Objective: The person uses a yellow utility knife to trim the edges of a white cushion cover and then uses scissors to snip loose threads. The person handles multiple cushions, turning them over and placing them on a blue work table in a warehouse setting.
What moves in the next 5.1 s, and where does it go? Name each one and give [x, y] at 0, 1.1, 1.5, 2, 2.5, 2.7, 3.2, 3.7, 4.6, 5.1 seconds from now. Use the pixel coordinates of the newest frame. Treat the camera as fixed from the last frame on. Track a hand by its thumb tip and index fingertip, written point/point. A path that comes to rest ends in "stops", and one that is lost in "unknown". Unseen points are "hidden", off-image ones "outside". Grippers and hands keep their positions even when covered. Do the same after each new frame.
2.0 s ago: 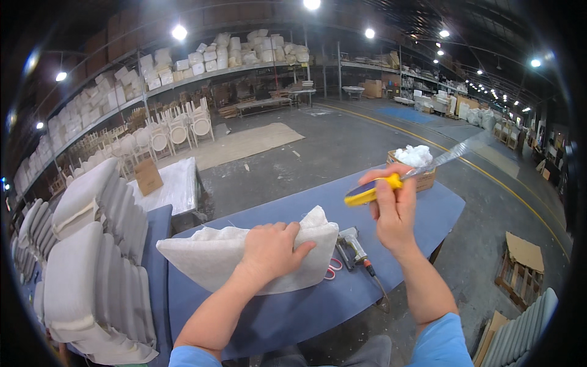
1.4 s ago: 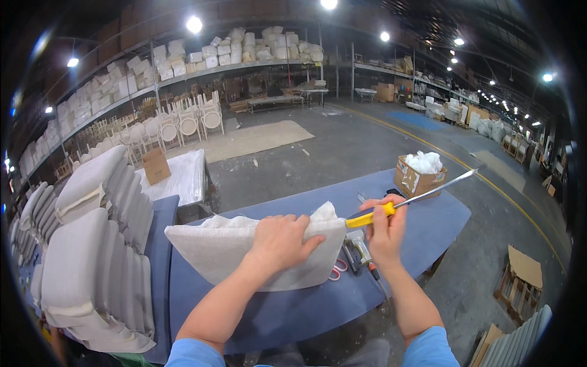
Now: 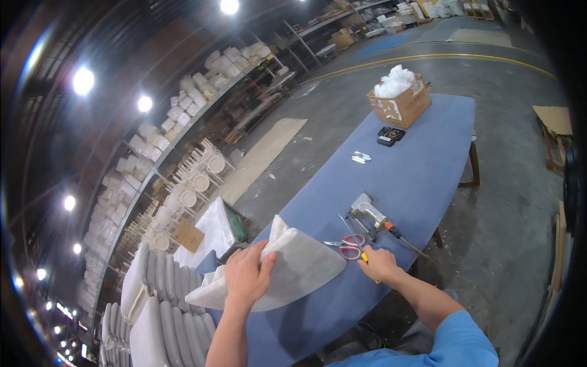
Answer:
white fabric seat cushion: [280, 272] [254, 282] [263, 276] [253, 285] [259, 283] [260, 281] [261, 288] [259, 289] [230, 310] [231, 313]
yellow-handled screwdriver: [364, 256] [337, 276] [337, 276] [337, 276] [337, 276] [337, 276] [337, 276] [337, 276] [265, 258] [121, 330]
left hand: [274, 255]/[265, 245] [187, 286]/[195, 277] [190, 283]/[193, 273] [187, 294]/[196, 288] [200, 311]/[211, 298] [198, 299]/[199, 291] [194, 314]/[204, 305] [217, 337]/[206, 320] [199, 323]/[200, 314] [212, 318]/[205, 312]
right hand: [360, 258]/[366, 248] [297, 208]/[292, 209] [298, 170]/[293, 182] [272, 189]/[278, 191] [285, 177]/[294, 195] [291, 174]/[297, 192] [313, 179]/[307, 198] [290, 185]/[300, 201] [276, 253]/[276, 247] [146, 310]/[147, 309]

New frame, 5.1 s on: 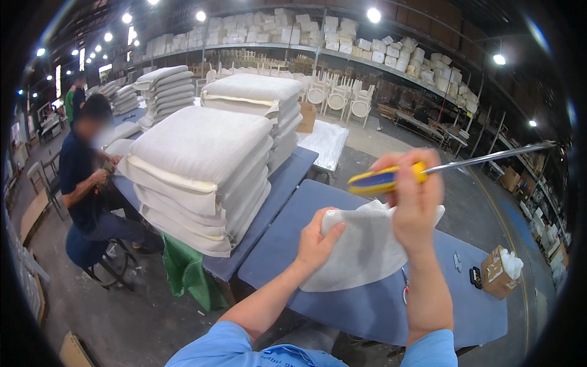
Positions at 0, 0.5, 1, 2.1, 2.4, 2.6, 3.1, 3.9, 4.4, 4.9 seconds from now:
white fabric seat cushion: [367, 246] [368, 244] [373, 250] [376, 252] [374, 253] [369, 251] [375, 246] [382, 242] [385, 245] [390, 269]
yellow-handled screwdriver: [418, 172] [390, 164] [383, 178] [410, 179] [403, 184] [414, 181] [446, 177] [453, 268] [414, 290] [414, 290]
left hand: [344, 226]/[339, 211] [347, 233]/[342, 218] [348, 237]/[342, 221] [345, 238]/[340, 223] [341, 235]/[336, 221] [340, 234]/[334, 219] [346, 257]/[342, 236] [331, 244]/[323, 226] [326, 212]/[328, 206] [304, 224]/[319, 218]
right hand: [389, 172]/[387, 171] [386, 165]/[387, 164] [374, 175]/[374, 178] [383, 185]/[382, 183] [374, 191]/[374, 187] [391, 184]/[389, 182] [441, 184]/[432, 184] [446, 265]/[440, 266] [409, 291]/[416, 290] [452, 279]/[436, 268]

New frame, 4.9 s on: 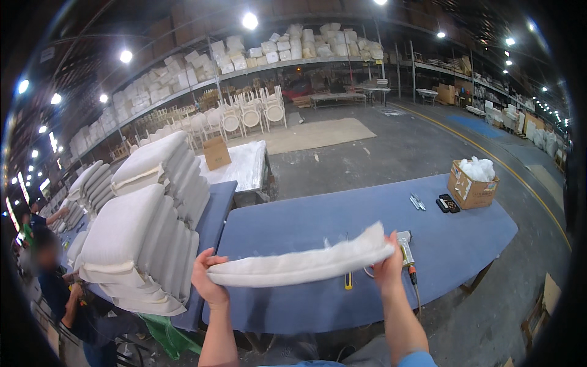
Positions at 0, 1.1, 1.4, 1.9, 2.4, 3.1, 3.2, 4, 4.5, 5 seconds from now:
white fabric seat cushion: [301, 265] [280, 309] [282, 310] [288, 306] [298, 304] [305, 309] [306, 308] [309, 310] [315, 311] [324, 299]
left hand: [195, 265]/[210, 253] [207, 311]/[213, 315] [207, 319]/[215, 324] [213, 298]/[222, 306] [212, 300]/[227, 304] [219, 312]/[239, 311] [219, 312]/[240, 311] [233, 323]/[254, 322] [259, 333]/[275, 335] [258, 315]/[271, 317]
right hand: [393, 234]/[369, 232] [353, 287]/[358, 271] [368, 289]/[372, 281] [368, 321]/[341, 328] [394, 303]/[359, 305] [401, 312]/[368, 303] [402, 310]/[370, 301] [395, 301]/[379, 306] [349, 332]/[346, 327] [356, 329]/[356, 321]

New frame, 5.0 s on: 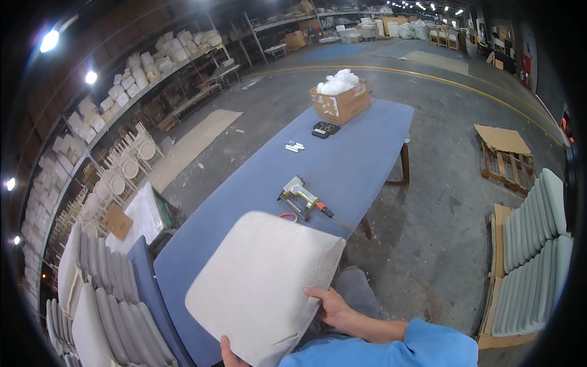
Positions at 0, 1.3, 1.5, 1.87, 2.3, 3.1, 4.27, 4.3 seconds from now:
white fabric seat cushion: [263, 283] [366, 166] [362, 164] [362, 162] [355, 158] stops
left hand: [226, 333]/[239, 326] [291, 313]/[296, 313] [292, 302]/[296, 301] [263, 295]/[257, 284] [273, 307]/[266, 295] [254, 301]/[251, 293] [80, 340]/[91, 344] [77, 332]/[88, 337]
right hand: [308, 289]/[307, 281] [385, 174]/[393, 173] [380, 172]/[389, 172] [382, 171]/[392, 171] [264, 283]/[260, 275] [266, 270]/[269, 266] [273, 263]/[271, 254] [273, 258]/[271, 248]

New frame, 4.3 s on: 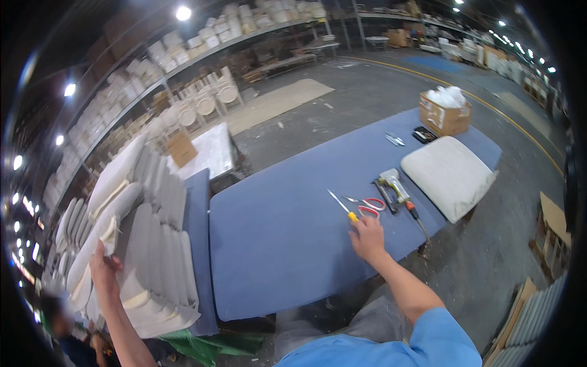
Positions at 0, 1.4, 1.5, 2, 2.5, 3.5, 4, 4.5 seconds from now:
white cushion with open cover: [104, 240] [358, 298] [357, 298] [345, 266] [360, 259] [342, 258] [299, 266] [292, 269]
left hand: [99, 240]/[110, 248] [309, 263]/[308, 262] [309, 262]/[308, 261] [307, 258]/[305, 257] [319, 251]/[315, 249] [296, 253]/[292, 252] [234, 282]/[231, 283] [225, 292]/[224, 292]
right hand: [350, 235]/[352, 224] [318, 275]/[316, 259] [317, 274]/[316, 259] [311, 246]/[316, 236] [363, 280]/[365, 277] [365, 293]/[365, 292] [369, 295]/[369, 293] [399, 203]/[400, 200]

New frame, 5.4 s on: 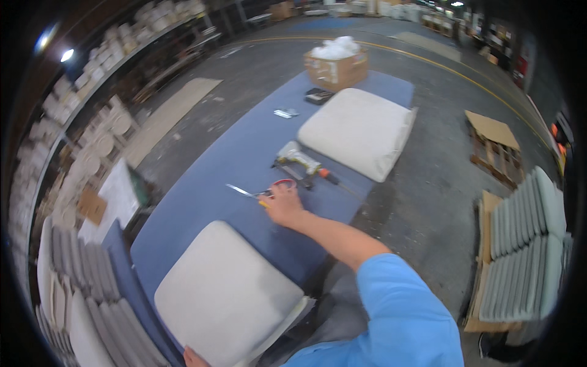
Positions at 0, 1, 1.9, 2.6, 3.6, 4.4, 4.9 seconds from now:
red-and-white-handled scissors: [278, 188] [276, 192] [276, 192] [283, 181] [291, 283] [255, 357] [243, 357]
left hand: [184, 345]/[185, 346] [192, 336]/[190, 332] [196, 352]/[195, 346] outside [221, 354]/[224, 351] [227, 360]/[225, 360] [227, 356]/[229, 356]
right hand: [266, 208]/[261, 198] [273, 243]/[278, 247] [314, 282]/[314, 286] [284, 185]/[277, 176] [296, 297]/[281, 267] [268, 364]/[259, 351] [242, 360]/[249, 353]

